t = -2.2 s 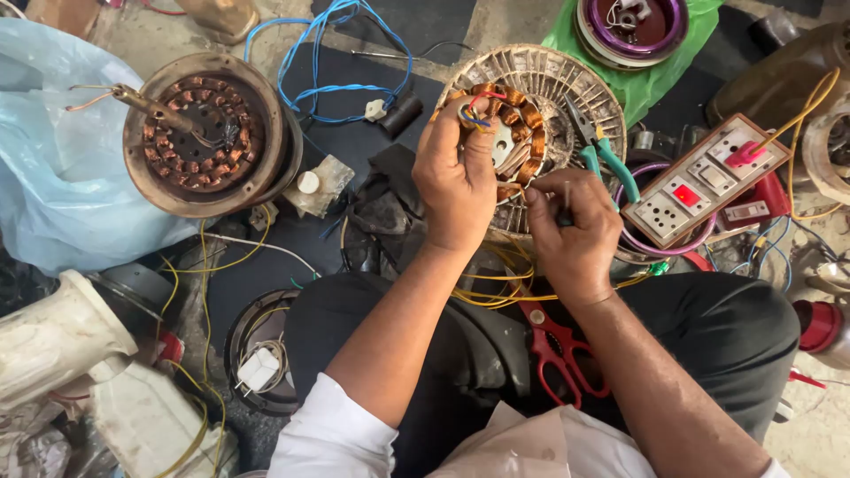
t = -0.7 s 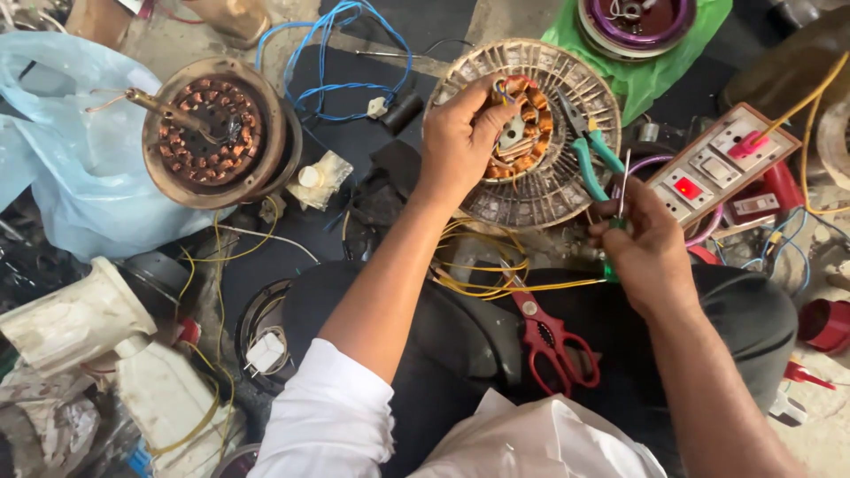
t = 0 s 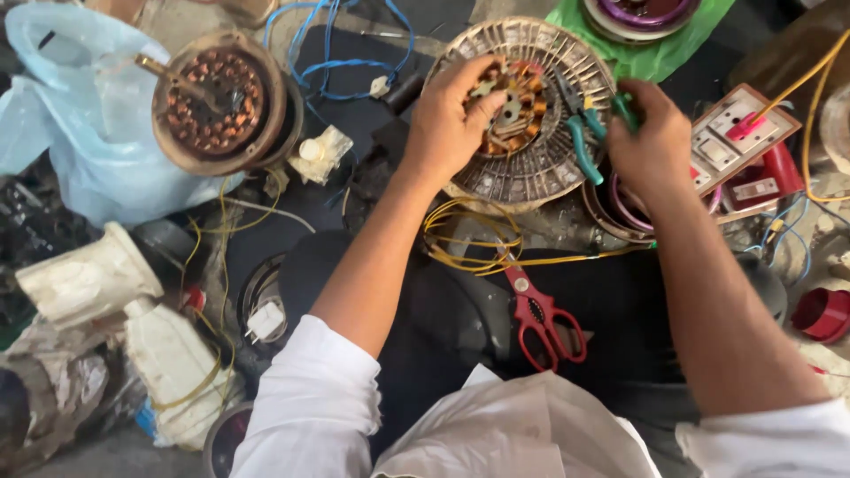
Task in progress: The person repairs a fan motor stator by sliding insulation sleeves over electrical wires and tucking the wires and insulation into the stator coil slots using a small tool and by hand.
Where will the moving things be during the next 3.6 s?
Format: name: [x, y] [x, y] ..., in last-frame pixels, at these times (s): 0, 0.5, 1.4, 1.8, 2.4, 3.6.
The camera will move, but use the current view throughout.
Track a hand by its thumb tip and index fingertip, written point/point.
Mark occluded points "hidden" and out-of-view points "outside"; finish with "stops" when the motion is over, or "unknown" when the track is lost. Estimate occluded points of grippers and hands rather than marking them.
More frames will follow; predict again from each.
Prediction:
copper-wound fan stator: [505, 106] [486, 104] stops
green-handled screwdriver: [624, 110] [592, 86] stops
yellow test lead with probes and plug: [475, 242] [455, 241] [587, 276] [753, 290] [562, 284] [486, 288]
red-handled scissors: [537, 312] [537, 312] [537, 312] [537, 297] [495, 307] [495, 307]
left hand: [501, 94]/[496, 57] [404, 185]/[403, 181] [495, 273]/[494, 237] [517, 270]/[532, 238] [96, 205]/[94, 213] [420, 206]/[432, 209]
right hand: [621, 120]/[626, 79] [475, 276]/[476, 233] [626, 310]/[635, 309] outside/[847, 348] [717, 340]/[715, 321] [558, 248]/[556, 234]

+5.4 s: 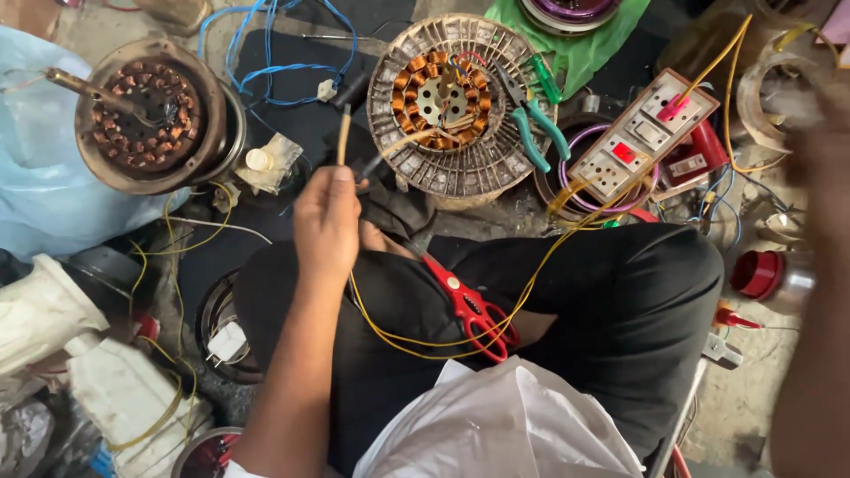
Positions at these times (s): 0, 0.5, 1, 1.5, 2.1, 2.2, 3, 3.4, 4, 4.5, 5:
yellow test lead with probes and plug: [478, 339] [485, 340] [489, 341] [490, 342] [515, 331] [515, 322] [497, 317] [498, 320] [498, 321] [502, 274] [507, 272]
left hand: [343, 170]/[362, 183] [350, 171]/[368, 189] [340, 173]/[359, 187] [325, 175]/[347, 187] [430, 170]/[429, 154] [398, 135]/[395, 116] [393, 150]/[380, 138] [406, 142]/[399, 130] [379, 158]/[373, 149] [513, 232]/[510, 222] [481, 85]/[465, 80]
right hand: [747, 141]/[758, 110] [628, 187]/[639, 173] [622, 197]/[622, 195] [609, 193]/[617, 180] [567, 176]/[544, 179] [606, 171]/[582, 176] [557, 190]/[550, 188] [554, 190]/[545, 177] [563, 195]/[554, 192] [530, 231]/[522, 233] [590, 219]/[580, 232]

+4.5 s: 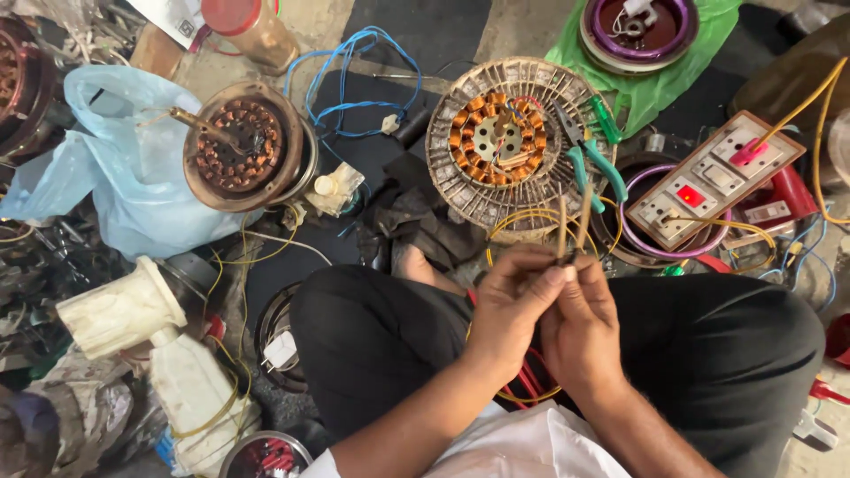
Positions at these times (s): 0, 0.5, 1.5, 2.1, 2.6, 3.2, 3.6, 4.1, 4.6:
yellow test lead with probes and plug: [538, 312] [545, 310] [545, 309] [524, 305] [511, 312] [500, 291] [488, 291] stops
left hand: [550, 271]/[548, 261] [523, 128]/[507, 124] [497, 170]/[489, 155] [474, 235]/[476, 235] [459, 139]/[455, 132] [476, 73]/[471, 63] [475, 68]/[468, 59] [470, 82]/[469, 67] [496, 85]/[499, 69]
right hand: [570, 271]/[561, 272] [638, 263]/[626, 275] [630, 261]/[618, 269] [555, 251]/[551, 256] [565, 251]/[552, 246] [548, 250]/[533, 241] [540, 256]/[527, 250] [532, 260]/[522, 248] [532, 258]/[521, 244]

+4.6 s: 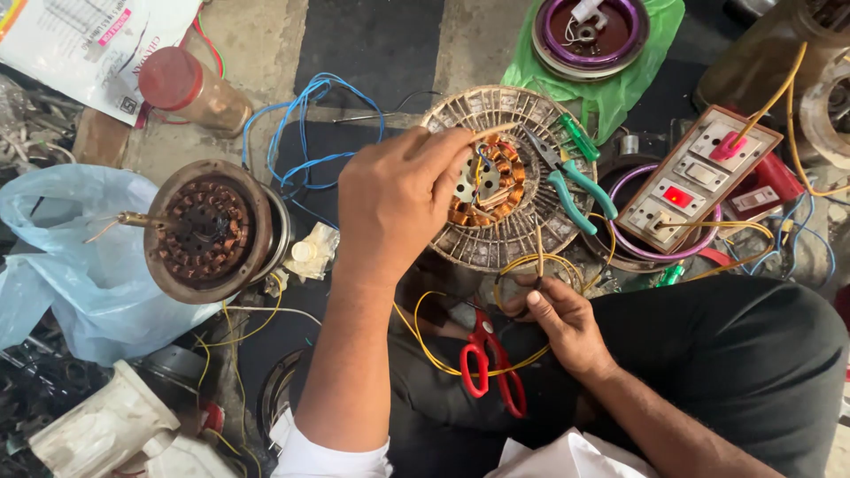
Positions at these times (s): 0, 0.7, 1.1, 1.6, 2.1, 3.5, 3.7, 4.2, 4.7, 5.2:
yellow test lead with probes and plug: [494, 356] [493, 351] [488, 356] [486, 360] [488, 356] [490, 362] [490, 363] [510, 358] [520, 347] [522, 343]
left hand: [463, 151]/[464, 134] [446, 129]/[464, 123] [454, 135]/[465, 127] [455, 137]/[464, 129] [446, 132]/[458, 123] [449, 140]/[456, 131] stops
right hand: [532, 297]/[518, 281] [526, 300]/[513, 279] [525, 298]/[509, 283] [522, 298]/[507, 286] [510, 311]/[495, 296] [507, 320]/[493, 308] [506, 321]/[492, 305] [589, 282]/[578, 259] [581, 251]/[566, 232] [579, 252]/[565, 237]

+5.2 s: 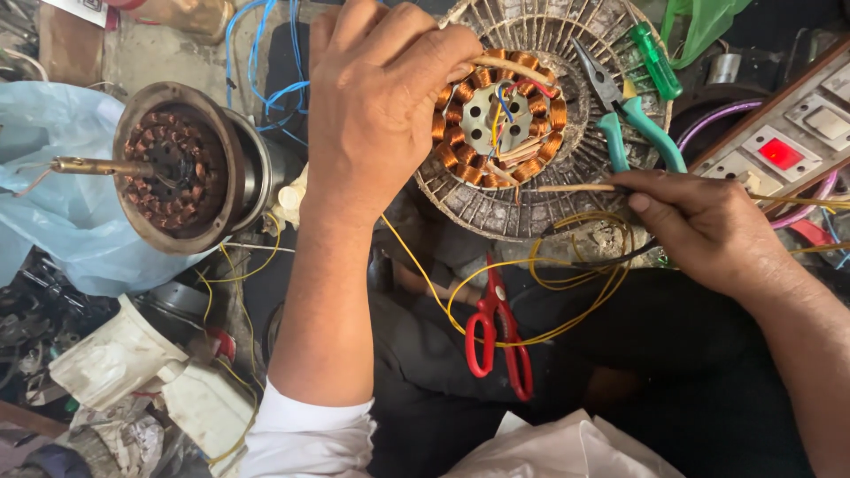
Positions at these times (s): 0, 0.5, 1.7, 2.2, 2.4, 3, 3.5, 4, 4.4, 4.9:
right hand: [634, 203]/[617, 180] [637, 197]/[625, 171] [634, 196]/[621, 166] [636, 193]/[623, 162] [636, 200]/[622, 176] [632, 200]/[618, 177] [630, 200]/[616, 179] [632, 198]/[618, 177] [633, 199]/[619, 177] [637, 198]/[622, 171]

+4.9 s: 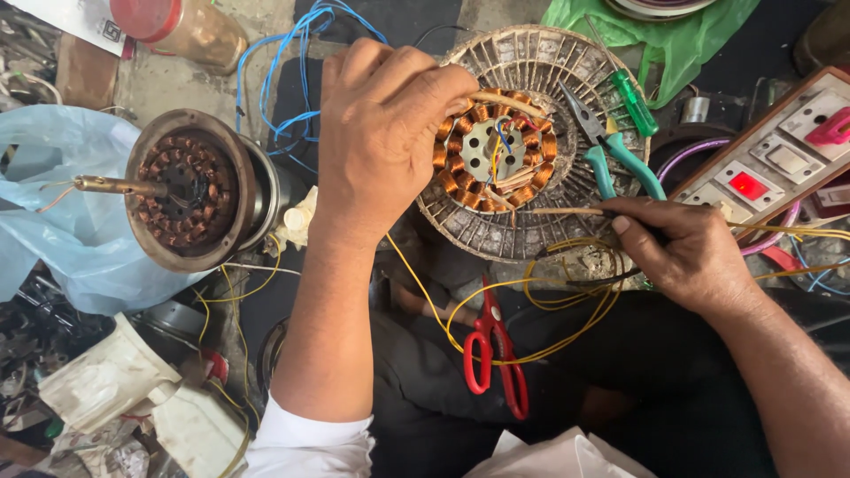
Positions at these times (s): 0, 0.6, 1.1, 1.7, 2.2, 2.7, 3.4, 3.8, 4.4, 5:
yellow test lead with probes and plug: [535, 353] [536, 352] [537, 351] [533, 351] [540, 347] [540, 356] [517, 349] [518, 347] [520, 354] [511, 349]
left hand: [443, 97]/[465, 85] [443, 98]/[465, 85] [441, 100]/[462, 92] [449, 104]/[462, 91] [492, 139]/[518, 115] [496, 141]/[516, 122] [449, 87]/[442, 67] [460, 103]/[453, 84] [472, 127]/[464, 114] [443, 117]/[430, 107]
right hand: [621, 228]/[608, 204] [623, 221]/[610, 196] [623, 218]/[611, 192] [694, 206]/[682, 194] [676, 211]/[668, 191] [657, 226]/[652, 203] [589, 249]/[579, 246] [567, 252]/[561, 245] [564, 258]/[565, 264] [543, 268]/[547, 263]

